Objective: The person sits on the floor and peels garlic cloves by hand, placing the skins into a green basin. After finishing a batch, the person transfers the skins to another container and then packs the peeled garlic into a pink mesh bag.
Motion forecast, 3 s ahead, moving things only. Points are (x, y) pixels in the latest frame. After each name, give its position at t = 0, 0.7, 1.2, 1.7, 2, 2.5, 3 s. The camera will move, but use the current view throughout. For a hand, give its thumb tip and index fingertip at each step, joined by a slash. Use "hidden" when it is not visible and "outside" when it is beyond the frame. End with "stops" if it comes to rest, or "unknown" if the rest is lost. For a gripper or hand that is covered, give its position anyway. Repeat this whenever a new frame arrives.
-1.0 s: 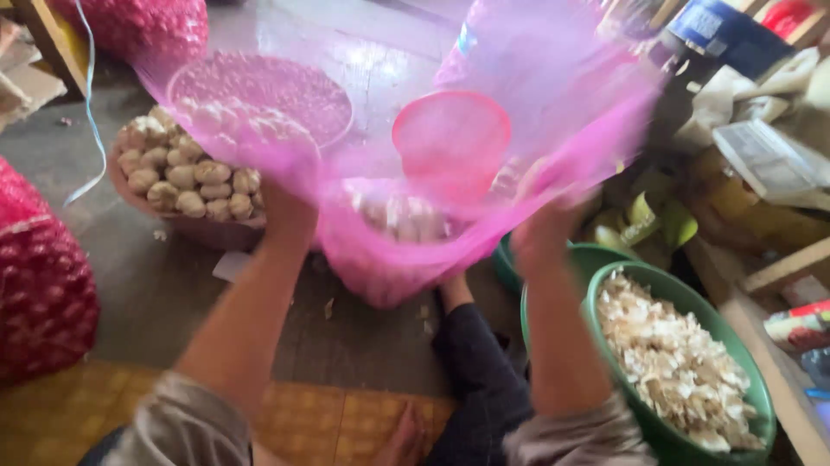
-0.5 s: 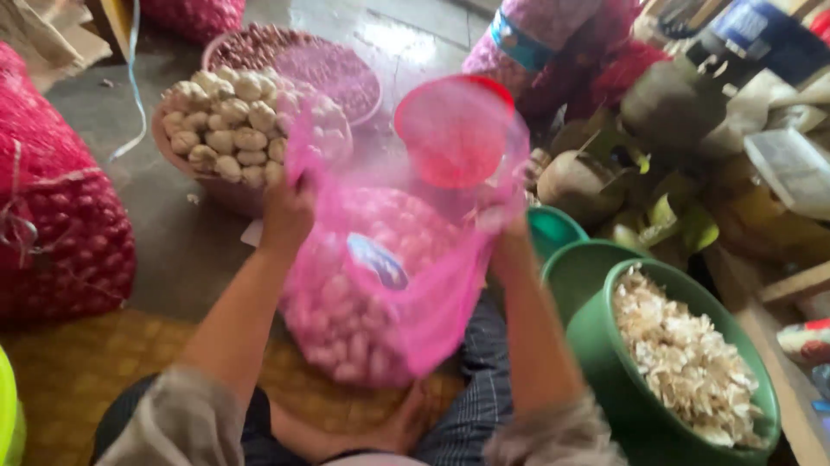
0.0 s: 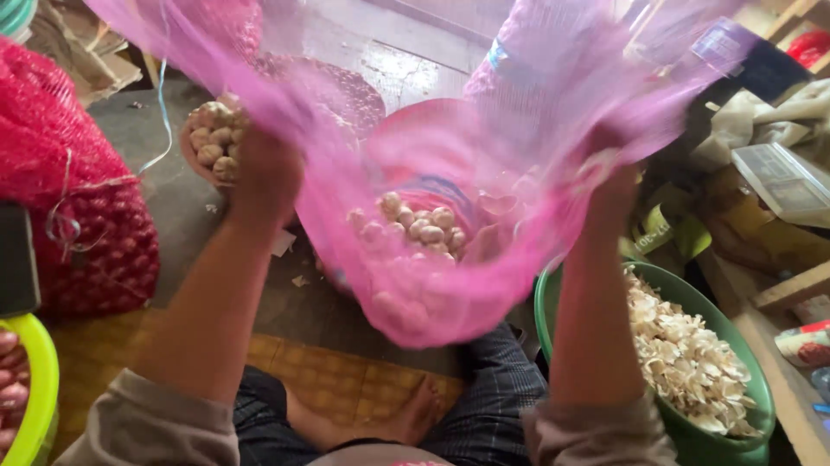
pink mesh bag of garlic: (421, 233) (392, 325) (386, 324) (418, 251) (411, 259) stops
pink basin of garlic bulbs: (233, 145) (233, 145) (233, 145) (233, 145) (233, 145) (267, 159) (281, 185)
left hand: (303, 144)/(311, 135) (343, 298)/(343, 284) (346, 314)/(353, 313) (396, 226)/(398, 218) (393, 251)/(394, 242) (316, 279)/(318, 275) (263, 259)/(262, 253)
right hand: (567, 147)/(588, 124) (434, 339)/(451, 300) (415, 337)/(413, 351) (469, 212)/(457, 213) (338, 273)/(328, 250) (317, 204)/(318, 204) (321, 253)/(323, 246)

